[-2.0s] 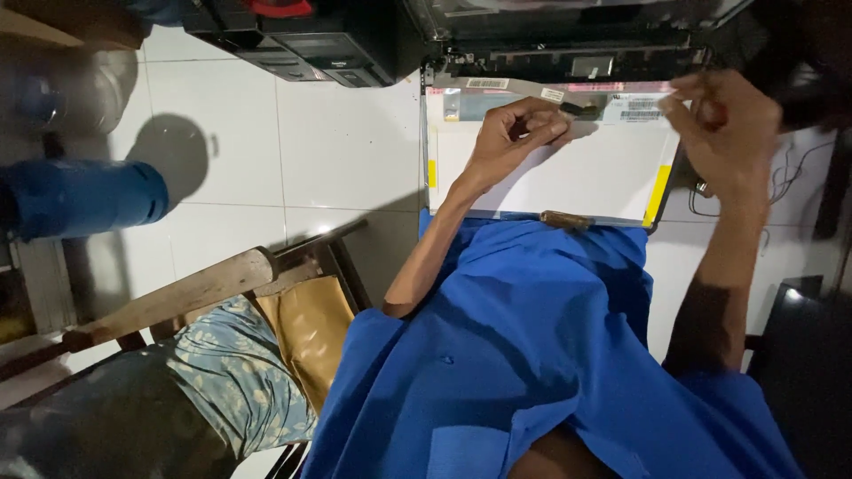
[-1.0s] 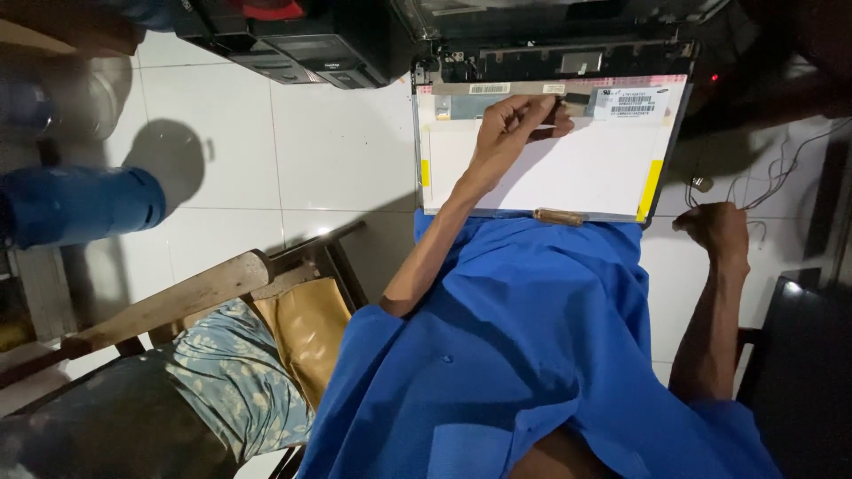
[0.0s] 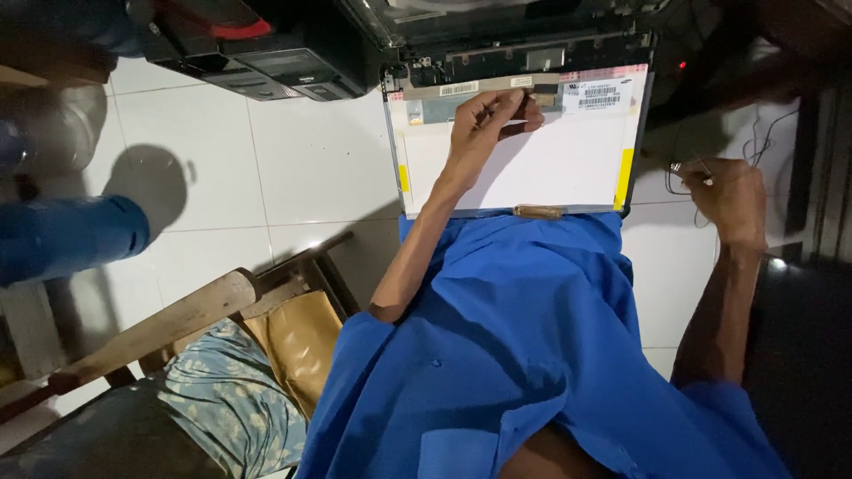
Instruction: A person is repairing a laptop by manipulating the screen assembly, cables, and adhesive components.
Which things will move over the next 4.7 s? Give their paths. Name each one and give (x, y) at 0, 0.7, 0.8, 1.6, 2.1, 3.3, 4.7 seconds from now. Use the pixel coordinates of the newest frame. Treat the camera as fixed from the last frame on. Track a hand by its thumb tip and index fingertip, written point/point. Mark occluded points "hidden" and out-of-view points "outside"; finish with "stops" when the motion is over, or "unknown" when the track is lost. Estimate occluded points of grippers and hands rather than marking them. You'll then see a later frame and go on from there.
small red-handled screwdriver: hidden (617, 99) (608, 97) (588, 108) (582, 115) stops
left hand: (517, 101)/(532, 92) (540, 117)/(532, 76) (540, 115)/(527, 77) (529, 113)/(521, 97) (530, 115)/(523, 94) (535, 119)/(524, 102) (528, 109)/(520, 107)
right hand: (687, 178)/(686, 167) (567, 98)/(574, 74) (555, 102)/(564, 83) (550, 105)/(559, 101) (551, 105)/(556, 116) (545, 108)/(550, 107) (540, 121)/(545, 117)

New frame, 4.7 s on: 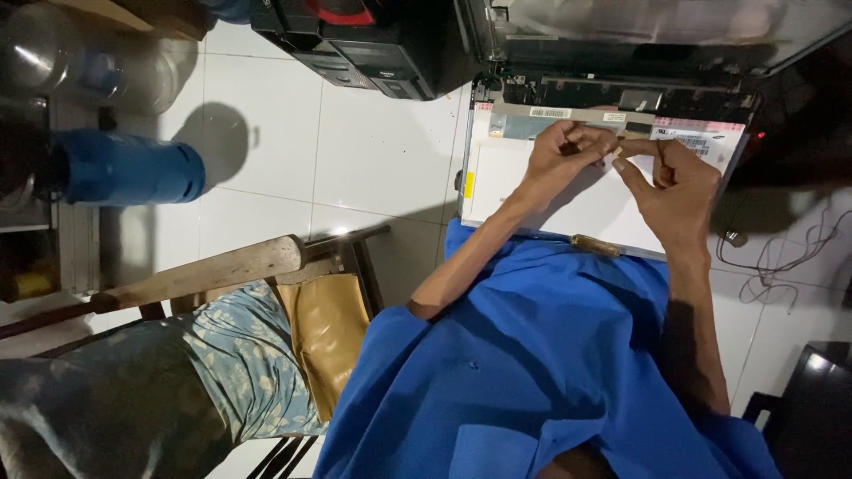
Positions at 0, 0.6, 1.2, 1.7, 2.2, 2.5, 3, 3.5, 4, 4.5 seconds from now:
flat grey display cable with taped connector: (611, 117) (615, 115) (613, 118) (618, 122) (611, 125) (605, 129) (607, 129) (605, 128) (600, 132) (598, 130)
small red-handled screwdriver: (663, 164) (653, 163) hidden hidden (657, 152) (658, 150) (674, 143) (672, 124) (662, 121) (653, 121)
left hand: (608, 146)/(600, 142) (609, 148)/(595, 146) (598, 129)/(609, 132) (598, 132)/(614, 136) (602, 129)/(608, 148) (607, 145)/(614, 141) (611, 146)/(617, 145) (611, 144)/(614, 145) (584, 144)/(592, 135) (582, 127)/(592, 119)
right hand: (619, 159)/(625, 157) (619, 149)/(625, 149) (713, 190)/(726, 209) (747, 180)/(760, 168) (626, 150)/(638, 135) (631, 144)/(634, 133) (630, 139)/(642, 134) (630, 133)/(640, 131) (632, 131)/(636, 122) (625, 129)/(632, 129)

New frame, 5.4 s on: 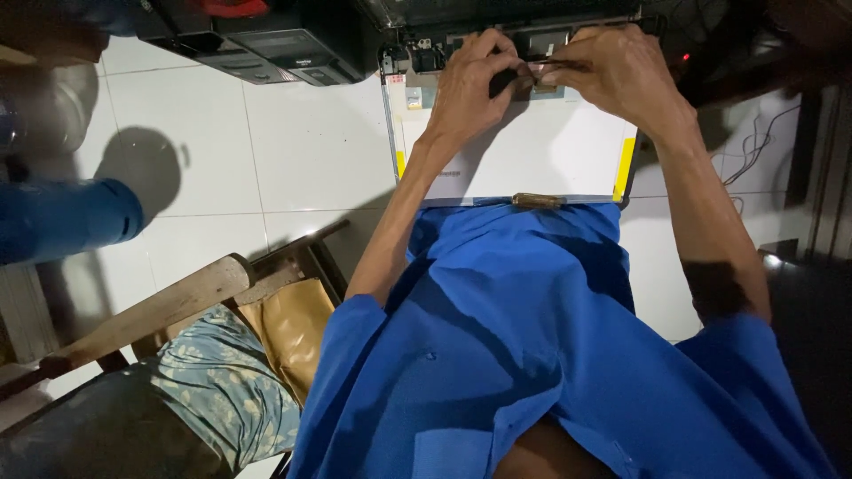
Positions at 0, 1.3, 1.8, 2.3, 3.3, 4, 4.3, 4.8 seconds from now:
small red-handled screwdriver: (570, 63) (567, 66) (567, 67) (566, 70) (568, 78) (573, 77) (564, 99) (563, 118)
left hand: (518, 79)/(521, 69) (523, 76)/(522, 72) (522, 78)/(522, 71) (492, 101)/(523, 68) (534, 101)/(525, 69) (532, 102)/(526, 86) (525, 114)/(530, 96) (523, 125)/(537, 97)
right hand: (548, 74)/(553, 65) (545, 73)/(546, 60) (546, 74)/(546, 61) (548, 75)/(546, 60) (547, 85)/(546, 64) (556, 105)/(560, 65) (551, 103)/(554, 87) (555, 106)/(551, 97)

